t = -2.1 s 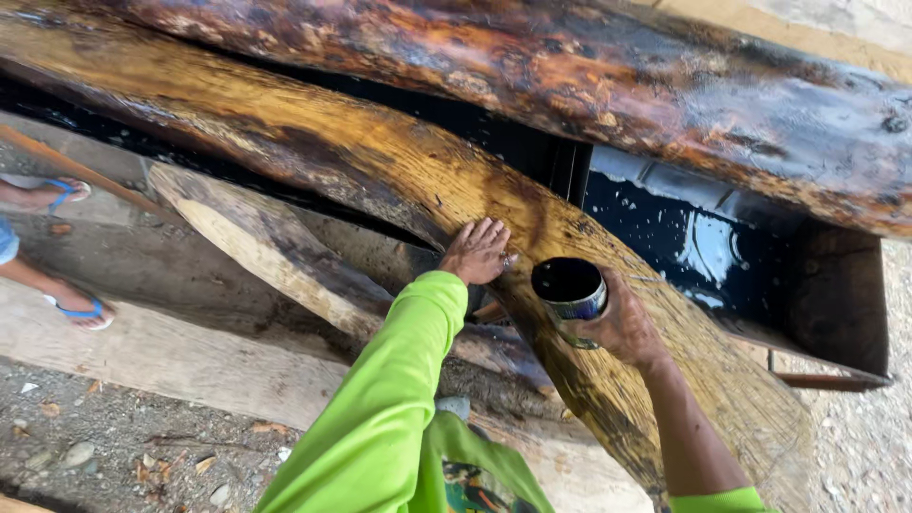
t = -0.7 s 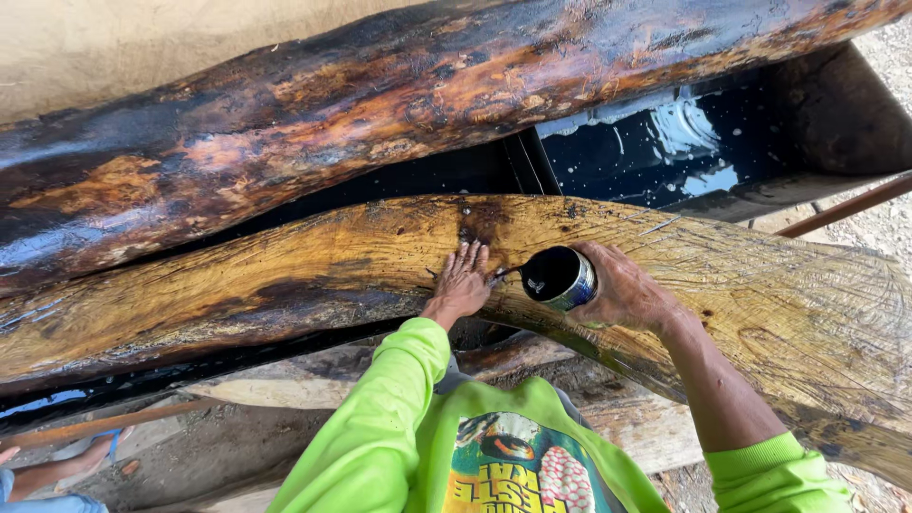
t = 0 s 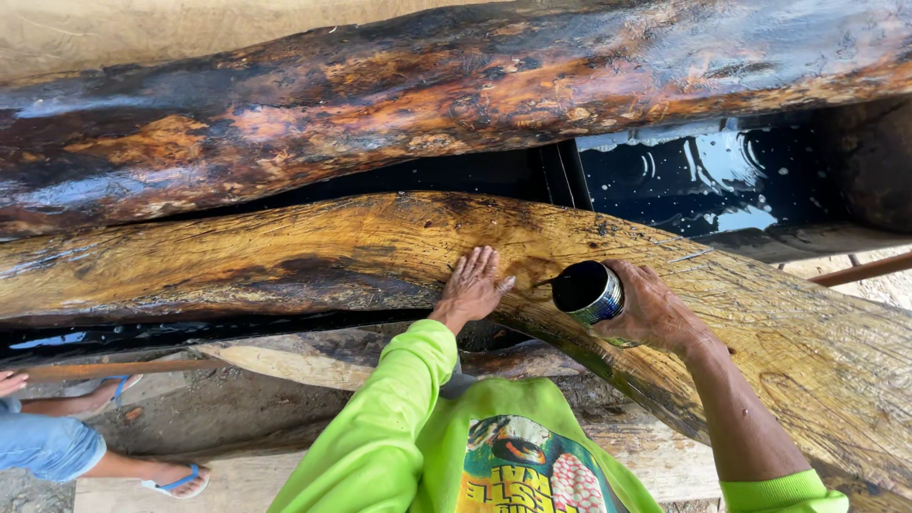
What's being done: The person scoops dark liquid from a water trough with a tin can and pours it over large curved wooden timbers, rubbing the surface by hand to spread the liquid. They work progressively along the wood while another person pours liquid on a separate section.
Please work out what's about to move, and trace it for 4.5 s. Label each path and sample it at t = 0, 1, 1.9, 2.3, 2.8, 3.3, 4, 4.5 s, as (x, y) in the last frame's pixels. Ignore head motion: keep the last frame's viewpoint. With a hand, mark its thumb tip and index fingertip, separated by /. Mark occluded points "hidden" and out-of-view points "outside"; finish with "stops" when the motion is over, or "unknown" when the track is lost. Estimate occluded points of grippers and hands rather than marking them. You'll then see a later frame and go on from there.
tin can with dark blue interior: (591, 295) (575, 283) (495, 237) (518, 253) (549, 263) (492, 271) (508, 318) (502, 316)
left hand: (519, 272)/(499, 239) (423, 268)/(445, 251) (450, 221)/(442, 211) (452, 247)/(460, 230) (559, 276)/(547, 257) (491, 278)/(494, 278) (533, 328)/(511, 324) (525, 348)/(513, 344)
right hand: (593, 336)/(604, 262) (579, 325)/(590, 249) (498, 276)/(504, 198) (518, 291)/(530, 220) (552, 300)/(570, 234) (512, 321)/(544, 253) (522, 339)/(540, 281) (516, 336)/(530, 275)

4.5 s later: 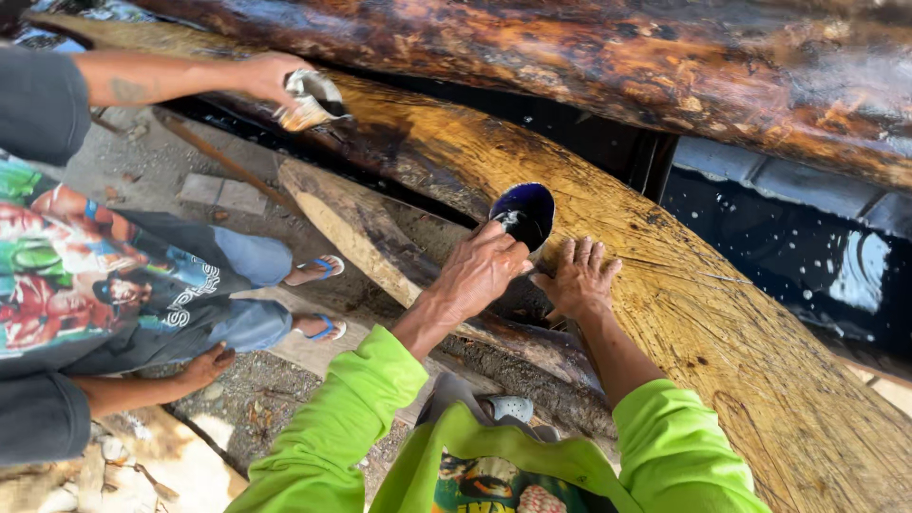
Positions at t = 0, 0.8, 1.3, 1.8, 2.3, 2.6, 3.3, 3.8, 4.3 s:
tin can with dark blue interior: (519, 228) (458, 349) (603, 439) outside outside outside outside outside outside
left hand: (524, 264)/(516, 258) (451, 386)/(461, 375) (602, 491)/(578, 481) outside outside outside outside outside outside
right hand: (529, 277)/(571, 235) (637, 351)/(646, 306) (702, 450)/(696, 383) (691, 434)/(686, 385) (701, 476)/(673, 405) (710, 468)/(676, 413) (700, 452)/(670, 409) (741, 408)/(701, 349) (887, 394)/(857, 353)

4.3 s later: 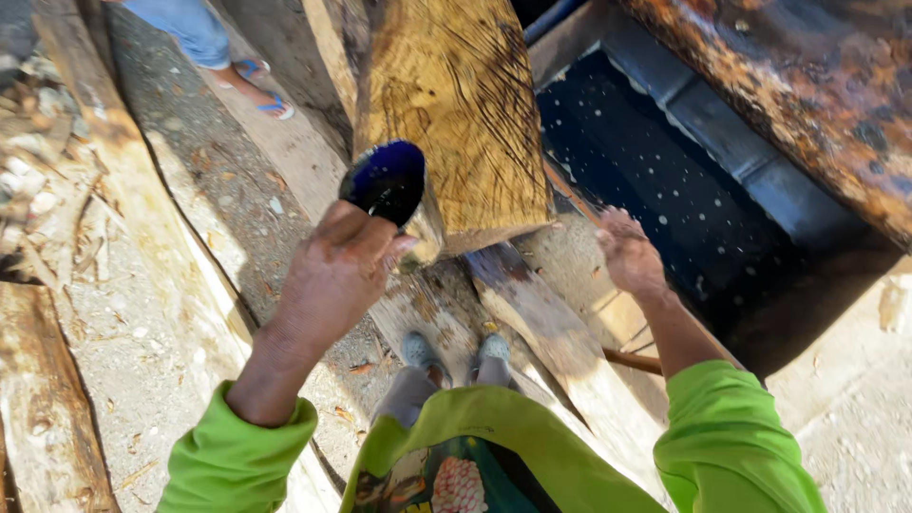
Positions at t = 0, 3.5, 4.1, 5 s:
tin can with dark blue interior: (395, 204) (618, 169) (727, 134) outside
left hand: (405, 246)/(383, 247) (617, 182)/(618, 178) (711, 148)/(717, 139) outside

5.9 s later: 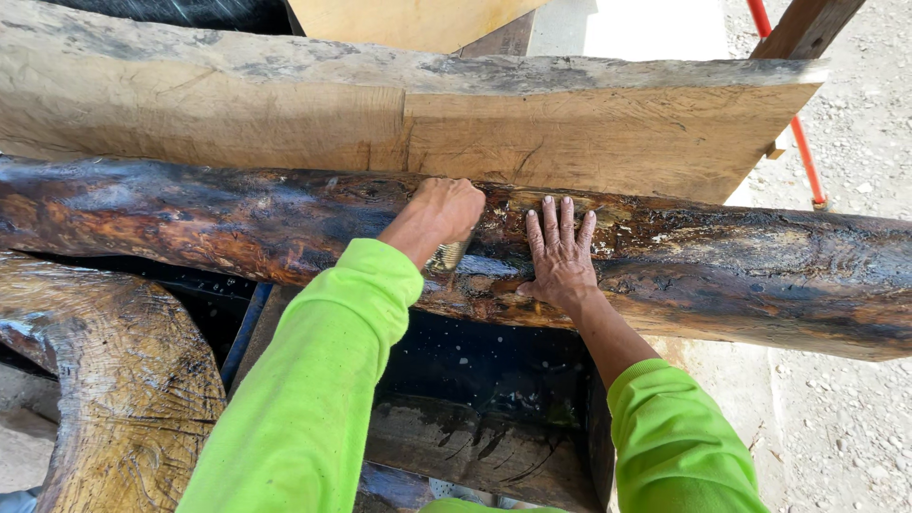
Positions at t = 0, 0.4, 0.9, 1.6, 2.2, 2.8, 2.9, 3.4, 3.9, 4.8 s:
tin can with dark blue interior: (450, 242) (493, 246) (430, 256) (462, 288) (458, 278) (546, 264) (554, 266) (598, 277) (525, 303) (388, 422)
left hand: (458, 218)/(459, 218) (499, 223)/(500, 222) (439, 233)/(439, 232) (465, 267)/(474, 271) (463, 256)/(466, 257) (568, 241)/(569, 234) (577, 245)/(579, 234) (619, 252)/(625, 245) (531, 281)/(534, 285) (393, 432)/(388, 431)
right hand: (516, 292)/(532, 212) (516, 294)/(533, 213) (517, 295)/(534, 210) (517, 293)/(535, 211) (520, 290)/(535, 214) (586, 291)/(622, 218) (585, 293)/(622, 219) (600, 300)/(649, 221) (607, 305)/(646, 217) (631, 294)/(671, 203)

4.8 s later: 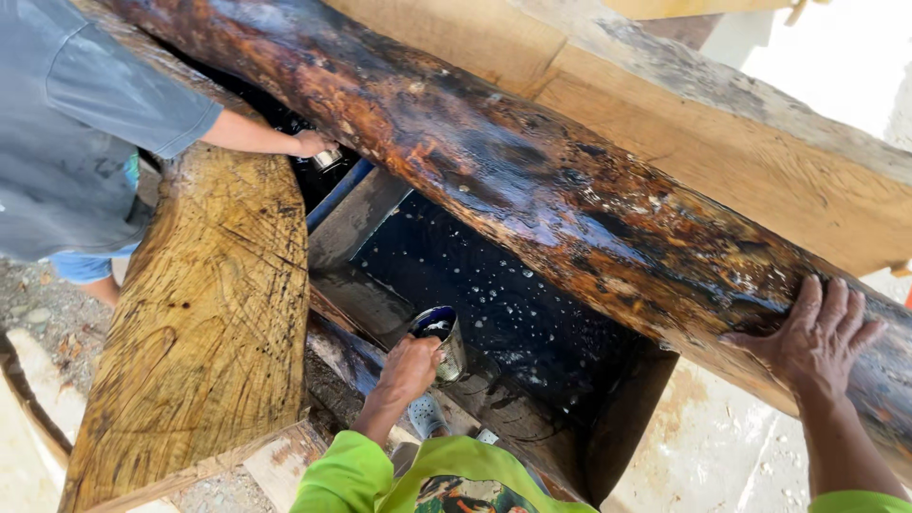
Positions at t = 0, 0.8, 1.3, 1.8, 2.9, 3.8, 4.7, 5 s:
tin can with dark blue interior: (440, 342) (438, 357) (400, 274) (415, 156) (409, 129) (418, 139) (404, 139) (419, 139)
left hand: (442, 353)/(436, 350) (442, 365)/(433, 357) (401, 284)/(401, 278) (414, 174)/(418, 173) (414, 113)/(418, 117) (423, 128)/(425, 133) (416, 119)/(421, 125) (425, 121)/(434, 127)
right hand: (725, 339)/(818, 275) (719, 327)/(810, 270) (623, 288)/(668, 211) (499, 194)/(506, 138) (483, 205)/(497, 151) stops

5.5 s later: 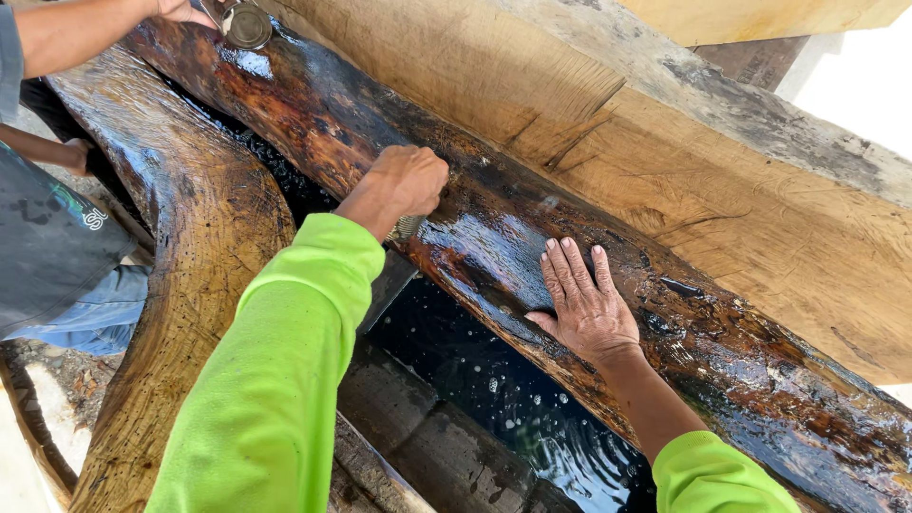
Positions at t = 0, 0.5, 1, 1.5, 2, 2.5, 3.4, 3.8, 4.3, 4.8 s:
tin can with dark blue interior: (409, 214) (455, 232) (454, 203) (513, 243) (500, 234) (520, 266) (488, 342) (483, 367) (535, 400) (536, 397)
left hand: (423, 192)/(424, 192) (473, 212)/(474, 214) (468, 185)/(470, 185) (535, 229)/(535, 226) (527, 222)/(529, 216) (548, 245)/(546, 243) (508, 327)/(506, 327) (508, 351)/(507, 353) (558, 386)/(556, 386) (535, 430)/(533, 424)
right hand: (525, 319)/(544, 254) (526, 318)/(547, 255) (527, 316)/(555, 253) (533, 300)/(578, 241) (530, 301)/(572, 241) (529, 300)/(573, 242) (544, 288)/(565, 241) (569, 386)/(572, 324) (589, 405)/(596, 343) (601, 382)/(591, 334)

